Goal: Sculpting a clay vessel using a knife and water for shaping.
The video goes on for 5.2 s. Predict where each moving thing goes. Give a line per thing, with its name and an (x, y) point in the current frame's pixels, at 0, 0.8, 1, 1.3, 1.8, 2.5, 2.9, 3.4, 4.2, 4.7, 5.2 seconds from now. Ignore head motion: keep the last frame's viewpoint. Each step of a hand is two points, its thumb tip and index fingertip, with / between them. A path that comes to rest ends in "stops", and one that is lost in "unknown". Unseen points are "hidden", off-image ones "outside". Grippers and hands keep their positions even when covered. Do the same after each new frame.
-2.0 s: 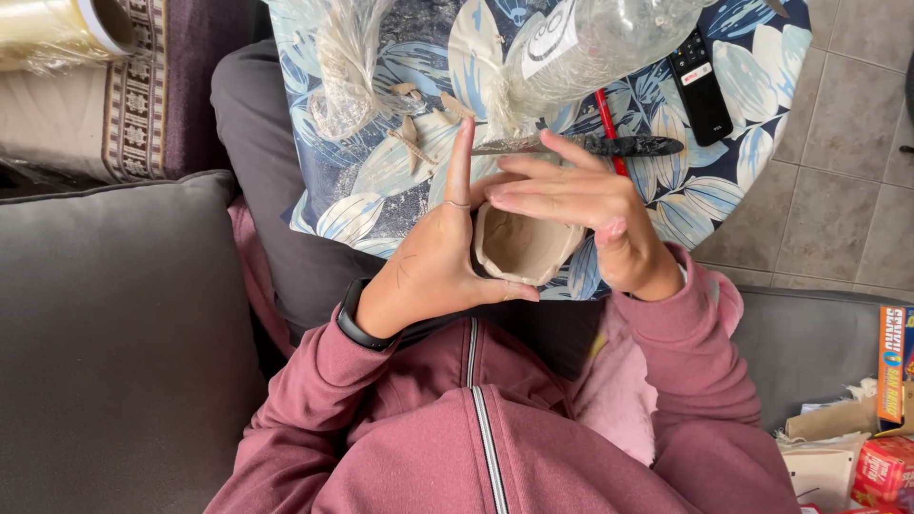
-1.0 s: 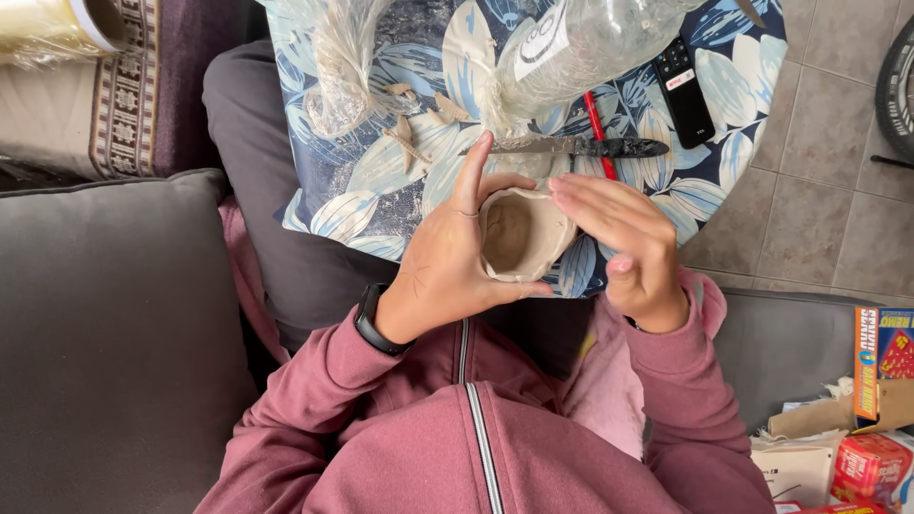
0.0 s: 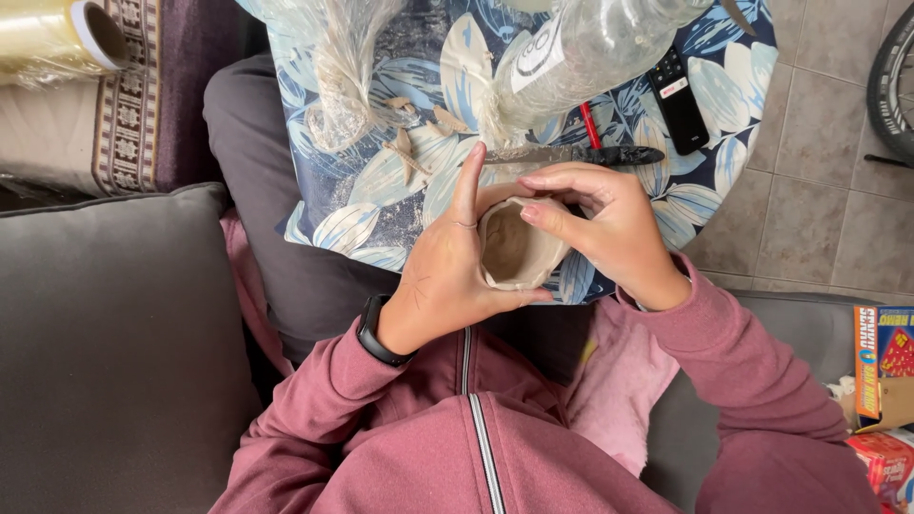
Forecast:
small beige clay vessel: (523, 243) (528, 247) (528, 247) (526, 247) (525, 243) (526, 246) (519, 246) (526, 250) (548, 244) (519, 240) (514, 229)
left hand: (545, 300)/(475, 146) (545, 306)/(492, 151) (545, 306)/(492, 152) (546, 305)/(494, 151) (544, 306)/(499, 152) (545, 306)/(499, 152) (545, 307)/(485, 157) (544, 306)/(479, 146) (538, 314)/(521, 180) (531, 299)/(472, 149) (514, 275)/(467, 152)
right hand: (531, 219)/(525, 188) (537, 203)/(528, 194) (535, 202)/(526, 196) (527, 207)/(521, 196) (571, 233)/(548, 194) (570, 221)/(549, 195) (535, 274)/(560, 207) (592, 218)/(549, 189) (697, 288)/(633, 203) (575, 270)/(515, 197) (530, 284)/(522, 195)

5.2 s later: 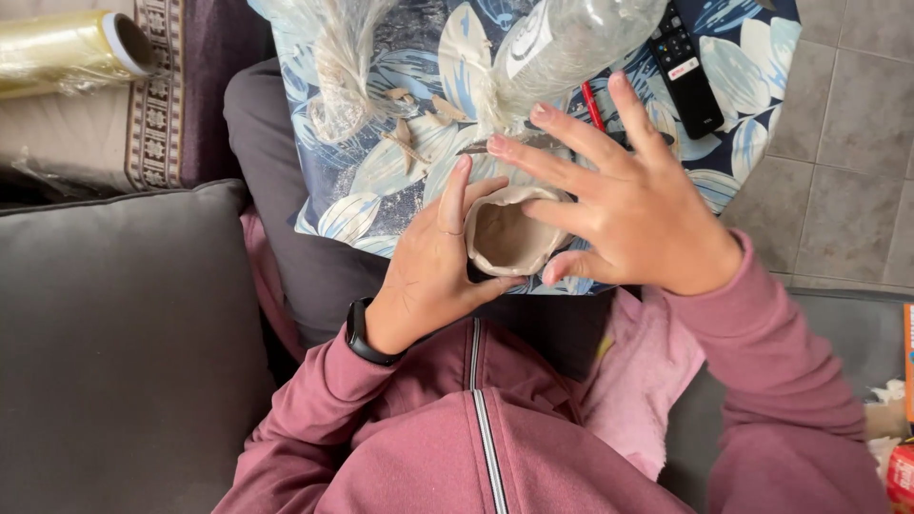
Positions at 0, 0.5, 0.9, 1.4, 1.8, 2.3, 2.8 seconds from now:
small beige clay vessel: (514, 231) (517, 229) (527, 228) (536, 224) (536, 229) stops
left hand: (519, 277)/(463, 158) (523, 275)/(472, 156) (535, 320)/(453, 143) (490, 250)/(480, 154) (546, 301)/(480, 162) (522, 288)/(470, 158) (495, 307)/(482, 167)
right hand: (525, 283)/(522, 198) (507, 255)/(529, 185) (711, 217)/(562, 214) (648, 189)/(536, 172) (630, 205)/(539, 169) (536, 273)/(547, 186) (504, 298)/(563, 172)

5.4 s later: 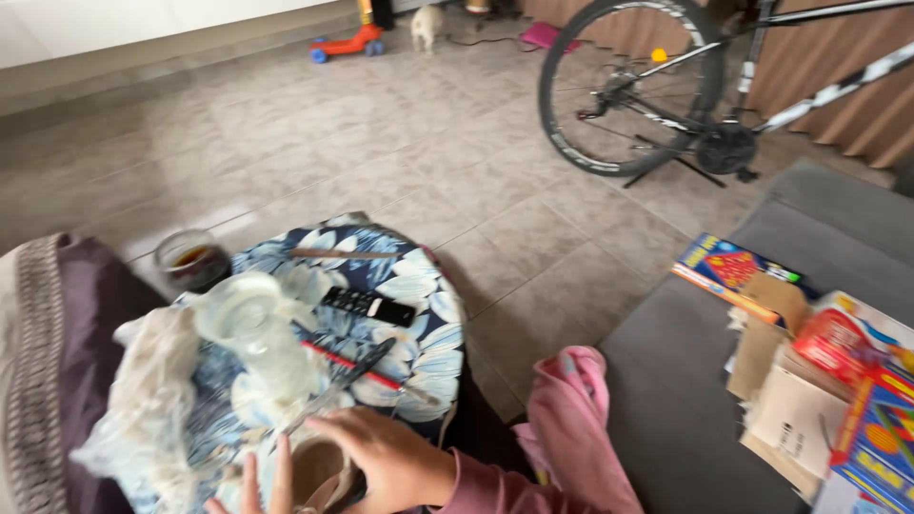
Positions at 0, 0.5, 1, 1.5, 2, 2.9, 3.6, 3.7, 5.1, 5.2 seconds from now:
small beige clay vessel: (320, 473) (323, 466) (320, 468) (300, 483) (304, 487) (301, 496) (308, 485) (308, 485) (320, 505) (323, 504)
left hand: (327, 478)/(284, 444) outside/(334, 474) outside outside/(205, 493) outside/(213, 490) outside/(227, 490) outside/(312, 507) outside/(311, 513) outside/(250, 480) outside/(257, 478)
right hand: (323, 510)/(310, 420) (349, 497)/(318, 413) (359, 447)/(313, 420) outside/(305, 426) (329, 467)/(299, 435) outside/(332, 444) outside/(352, 504) outside outside/(251, 493) outside/(258, 488)

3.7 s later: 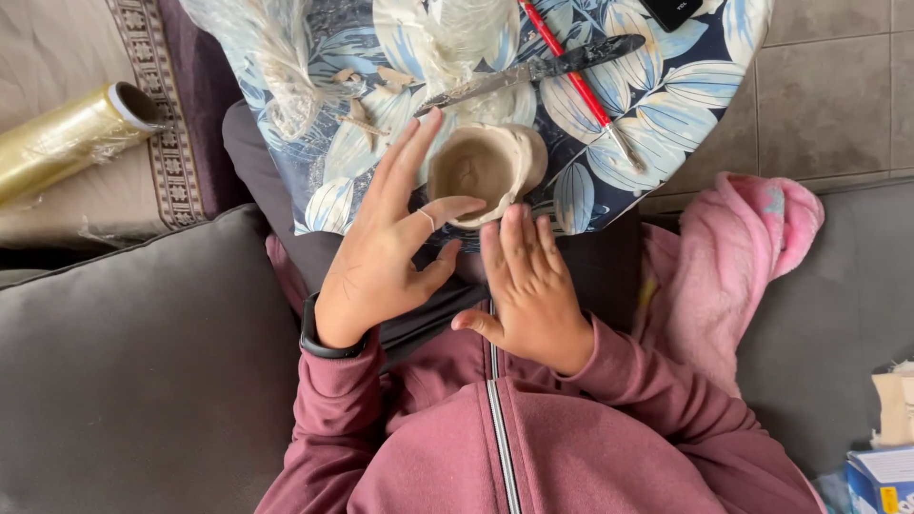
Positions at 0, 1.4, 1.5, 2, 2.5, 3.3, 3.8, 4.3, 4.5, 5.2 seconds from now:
small beige clay vessel: (481, 173) (486, 203) (487, 204) (489, 198) (496, 203) (483, 204) (487, 197) stops
left hand: (456, 251)/(477, 207) (499, 249)/(419, 127) (514, 251)/(423, 129) (518, 250)/(421, 137) (517, 249)/(391, 135) (537, 246)/(417, 138) (501, 216)/(406, 137) (524, 230)/(402, 137) (518, 223)/(393, 135) (517, 220)/(394, 131)
right hand: (456, 319)/(489, 222) (464, 258)/(442, 152) (476, 243)/(448, 150) (494, 214)/(481, 132) (443, 312)/(430, 215) (505, 259)/(482, 168) (457, 305)/(453, 217) (475, 298)/(444, 223) (495, 311)/(459, 240) (518, 335)/(471, 262)

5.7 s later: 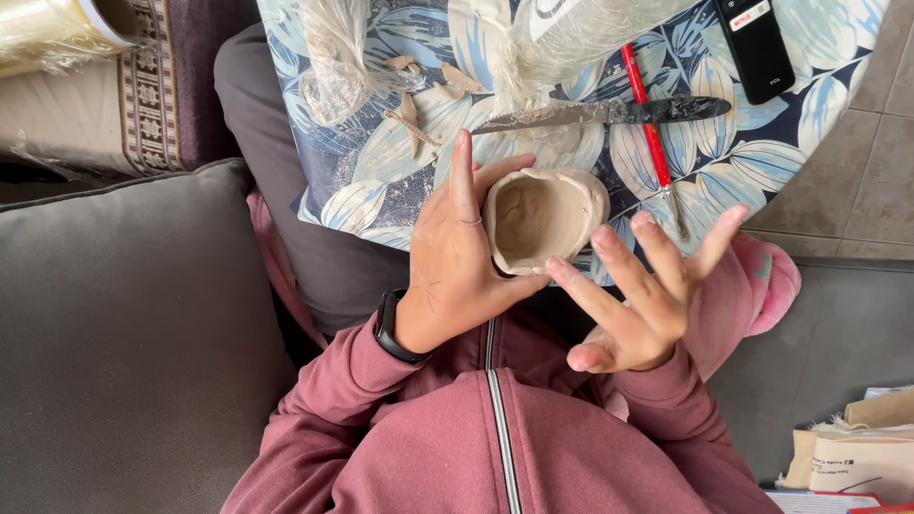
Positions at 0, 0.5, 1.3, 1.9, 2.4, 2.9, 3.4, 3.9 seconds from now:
left hand: (555, 260)/(461, 132) (557, 261)/(461, 135) (550, 244)/(460, 135) (545, 235)/(461, 138) (560, 256)/(466, 139) (574, 284)/(469, 142) (560, 275)/(478, 135) (571, 273)/(472, 130)
right hand: (563, 359)/(544, 261) (569, 358)/(545, 272) (522, 370)/(495, 274) (506, 354)/(490, 257) (564, 355)/(506, 241) (558, 314)/(501, 178) (534, 282)/(510, 176) (535, 269)/(506, 170)

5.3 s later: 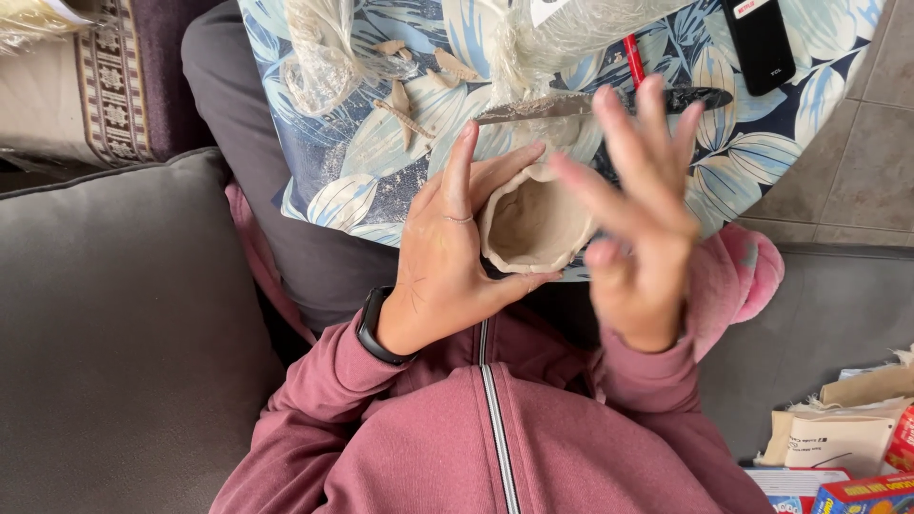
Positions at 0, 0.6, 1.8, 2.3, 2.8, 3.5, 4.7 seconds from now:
left hand: (563, 266)/(469, 127) (561, 253)/(484, 133) (562, 253)/(480, 144) (555, 250)/(467, 143) (559, 254)/(481, 143) (561, 253)/(483, 135) (561, 250)/(484, 134)
right hand: (604, 254)/(539, 170) (541, 176)/(554, 159) (522, 190)/(525, 166) (501, 193)/(496, 175) (556, 178)/(555, 149) (570, 229)/(528, 168) (554, 262)/(539, 251)

